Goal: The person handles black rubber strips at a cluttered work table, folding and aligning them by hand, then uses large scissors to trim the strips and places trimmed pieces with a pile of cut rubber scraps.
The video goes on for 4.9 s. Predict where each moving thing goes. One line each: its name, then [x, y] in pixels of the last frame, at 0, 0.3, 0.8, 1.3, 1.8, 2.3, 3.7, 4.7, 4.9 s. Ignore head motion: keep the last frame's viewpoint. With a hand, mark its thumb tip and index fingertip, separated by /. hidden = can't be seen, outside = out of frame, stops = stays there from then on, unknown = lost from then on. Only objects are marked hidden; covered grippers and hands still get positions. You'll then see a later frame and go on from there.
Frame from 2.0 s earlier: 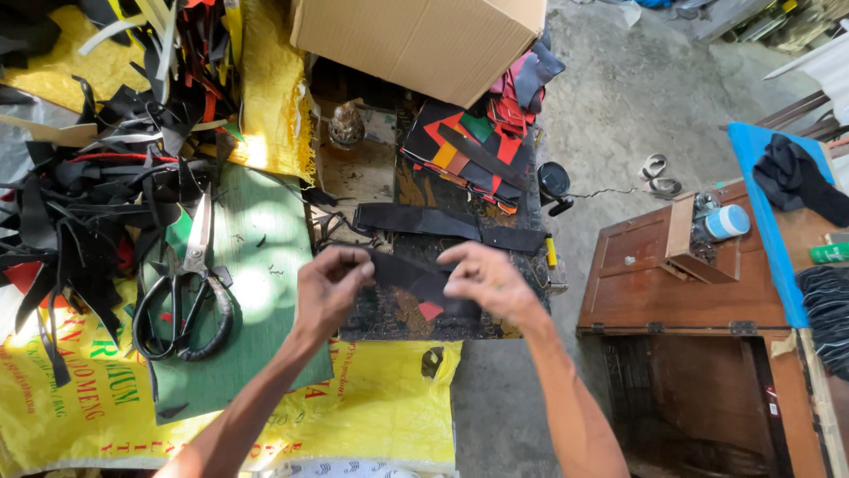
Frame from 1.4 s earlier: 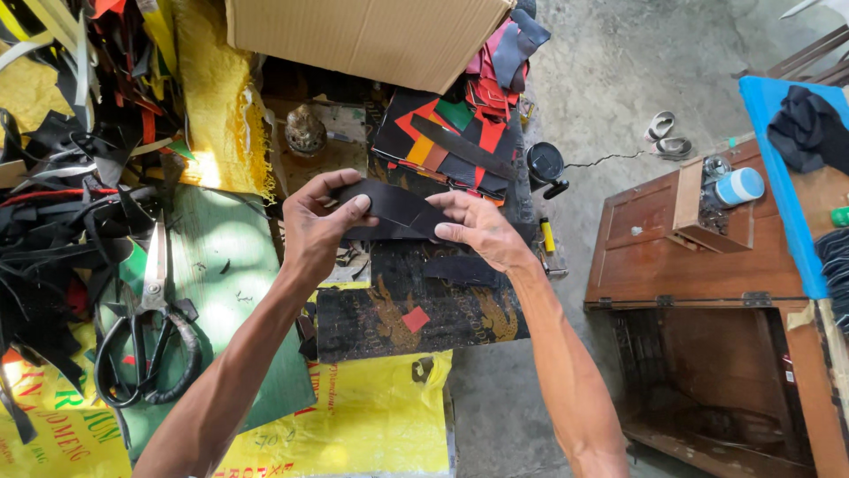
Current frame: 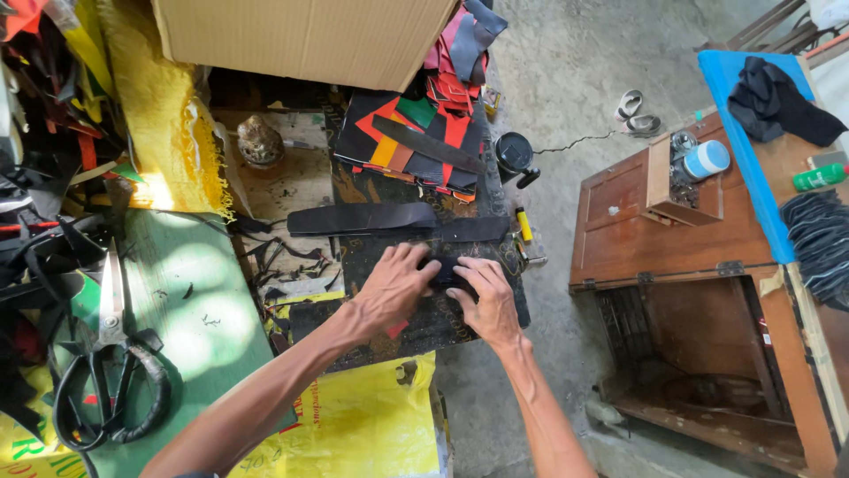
black rubber strip: [447, 272] [446, 274] [409, 259] [313, 263] [294, 254] [328, 246] [376, 232] [378, 223] [379, 226]
left hand: [429, 291]/[437, 267] [424, 286]/[435, 272] [367, 260]/[381, 246] [293, 285]/[292, 265] [268, 277]/[215, 226] [310, 281]/[303, 235] [340, 242]/[333, 219] [361, 240]/[343, 209] [362, 242]/[343, 211]
right hand: [453, 292]/[457, 268] [453, 288]/[454, 265] [417, 286]/[418, 259] [324, 299]/[333, 258] [315, 285]/[329, 254] [319, 288]/[328, 235] [389, 241]/[396, 230] [381, 237]/[388, 223] [382, 239]/[389, 224]

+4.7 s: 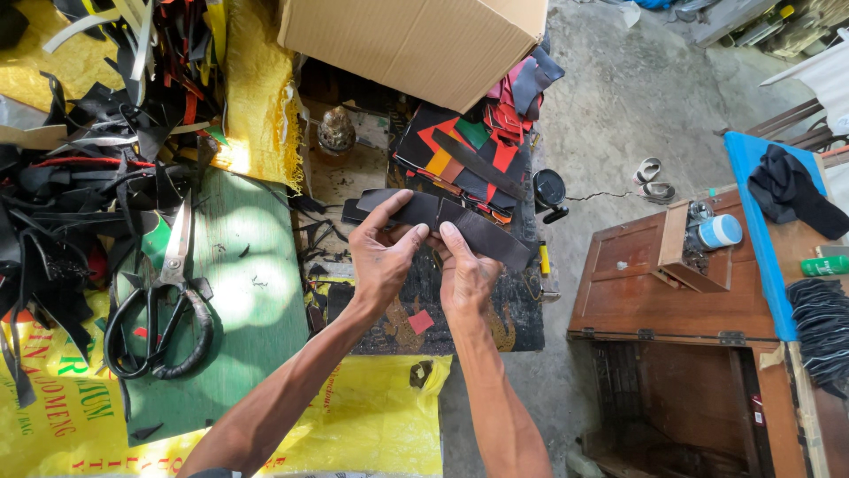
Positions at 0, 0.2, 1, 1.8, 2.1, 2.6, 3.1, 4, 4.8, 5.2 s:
black rubber strip: [440, 215] [442, 218] [435, 214] [431, 209] [427, 213] [425, 217] [422, 216] stops
left hand: [424, 228]/[409, 192] [424, 230]/[409, 194] [421, 229]/[404, 195] [420, 220]/[403, 192] [420, 224]/[401, 188] [422, 225]/[411, 191] [416, 221]/[408, 191] [416, 217]/[407, 194] [412, 209]/[404, 192] [413, 211]/[405, 194]
right hand: [446, 228]/[455, 215] [448, 230]/[457, 216] [441, 229]/[451, 217] [435, 226]/[441, 214] [482, 209]/[502, 180] [438, 225]/[441, 191] [433, 224]/[439, 197] [429, 216]/[440, 192] stops

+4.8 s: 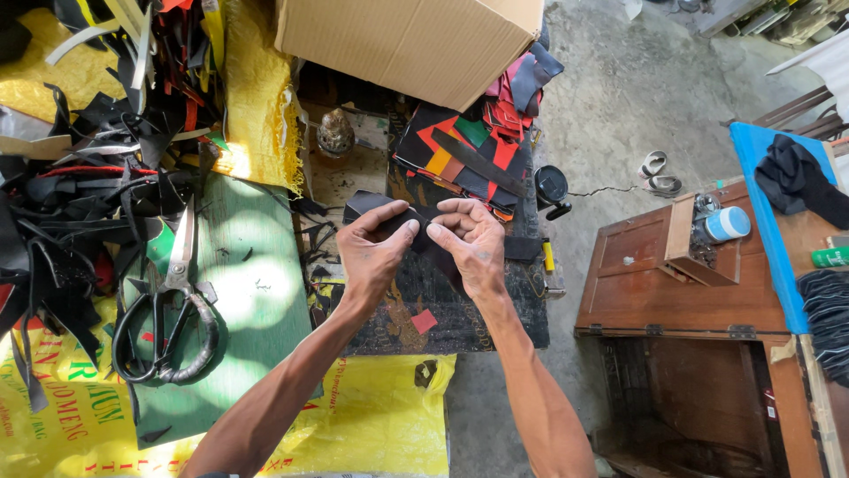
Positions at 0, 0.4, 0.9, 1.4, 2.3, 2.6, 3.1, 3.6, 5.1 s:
large black-handled scissors: [172, 291] [172, 291] [172, 291] [172, 291] [172, 291] [172, 291] [172, 291] [178, 307] [326, 378]
black rubber strip: [419, 227] [419, 228] [419, 226] [415, 224] [385, 274] [325, 312] [86, 291] [102, 276] [178, 312]
left hand: [413, 223]/[404, 203] [414, 225]/[405, 206] [411, 223]/[408, 207] [408, 232]/[408, 211] [376, 272]/[369, 247] [321, 328]/[318, 291] [106, 306]/[93, 291] [108, 299]/[97, 280] [186, 324]/[176, 290]
right hand: [432, 229]/[443, 205] [431, 230]/[439, 205] [429, 226]/[439, 200] [416, 232]/[432, 207] [386, 297]/[387, 234] [351, 322]/[313, 241] [144, 369]/[140, 335] [166, 346]/[170, 305] [301, 424]/[326, 421]

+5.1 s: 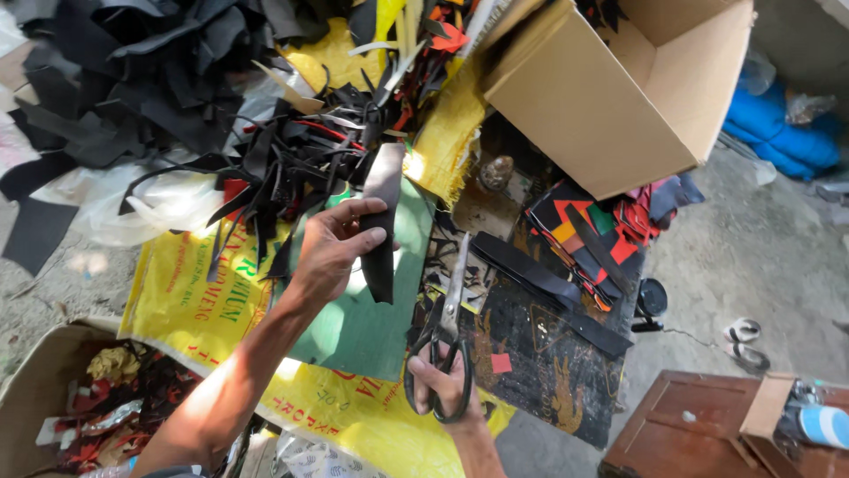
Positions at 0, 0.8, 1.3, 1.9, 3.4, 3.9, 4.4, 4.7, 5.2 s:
large black-handled scissors: [446, 332] [440, 361] [442, 363] [431, 364] [495, 353] stops
black rubber strip: [379, 223] [453, 262] [453, 266] [436, 269] [604, 290] stops
black rubber strip: [598, 333] [598, 333] [598, 333] [598, 333] [598, 333] [585, 344] [554, 327] [528, 300] [521, 285]
left hand: [381, 234]/[383, 208] [447, 274]/[448, 243] [451, 274]/[450, 245] [435, 275]/[432, 248] [575, 275]/[579, 267] [590, 274]/[603, 267] [583, 346]/[570, 355] [535, 290]/[535, 302] [546, 304]/[525, 243]
right hand: [412, 359]/[424, 371] [415, 377]/[413, 373] [423, 370]/[418, 378] [411, 362]/[410, 387] [582, 356]/[587, 351] [622, 354]/[636, 341] [608, 354]/[618, 354] [647, 361]/[670, 334] [552, 322]/[566, 305]

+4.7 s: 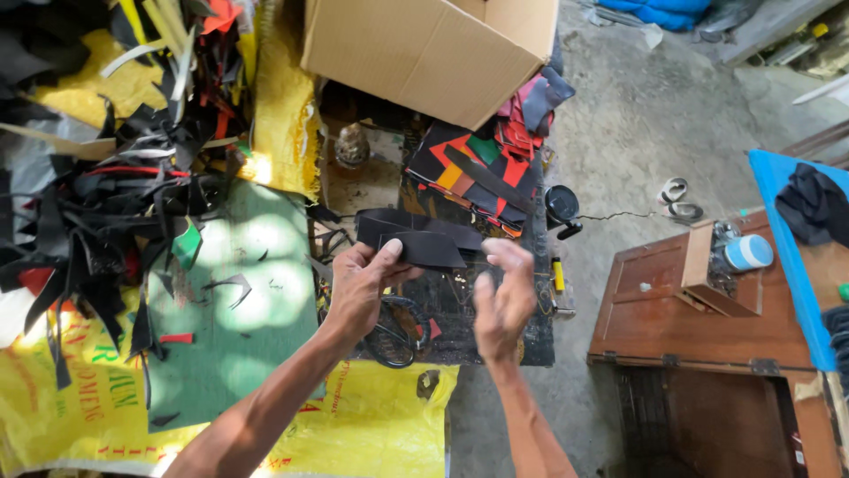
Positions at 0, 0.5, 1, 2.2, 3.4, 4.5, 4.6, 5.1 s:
black rubber strip: [422, 248] [407, 239] [421, 253] [414, 220] [410, 223] [395, 230] stops
left hand: [394, 244]/[400, 254] [397, 256]/[359, 209] [384, 253]/[380, 243] [400, 234]/[384, 196] [403, 238]/[381, 201] [386, 247]/[373, 207] stops
right hand: [483, 273]/[490, 243] [418, 267]/[428, 246] [434, 253]/[429, 265] [435, 236]/[443, 222] [426, 242]/[433, 228] [402, 248]/[410, 215] [402, 250]/[409, 217] [398, 253]/[406, 231]

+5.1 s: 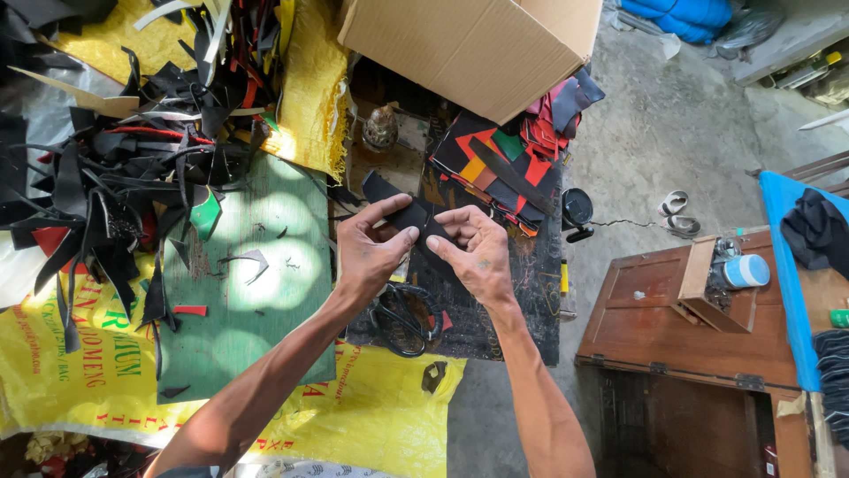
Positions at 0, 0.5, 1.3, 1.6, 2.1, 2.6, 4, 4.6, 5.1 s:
large black-handled scissors: [394, 309] [394, 309] [394, 309] [394, 309] [394, 309] [394, 309] [394, 309] [394, 309] [425, 327]
black rubber strip: [421, 220] [421, 221] [420, 223] [418, 223] [419, 223] [416, 227] [391, 233] [353, 223] [337, 222]
left hand: [414, 231]/[407, 199] [414, 231]/[408, 204] [412, 228]/[406, 206] [409, 225]/[403, 206] [412, 224]/[405, 209] [412, 226]/[405, 228] [364, 261]/[350, 192] [353, 234]/[342, 188] [340, 223]/[339, 200]
right hand: [430, 241]/[438, 220] [428, 234]/[435, 221] [430, 232]/[439, 221] [426, 231]/[434, 219] [427, 233]/[435, 222] [422, 236]/[432, 222] [423, 240]/[432, 186] [406, 333]/[413, 302] [425, 364]/[412, 330]

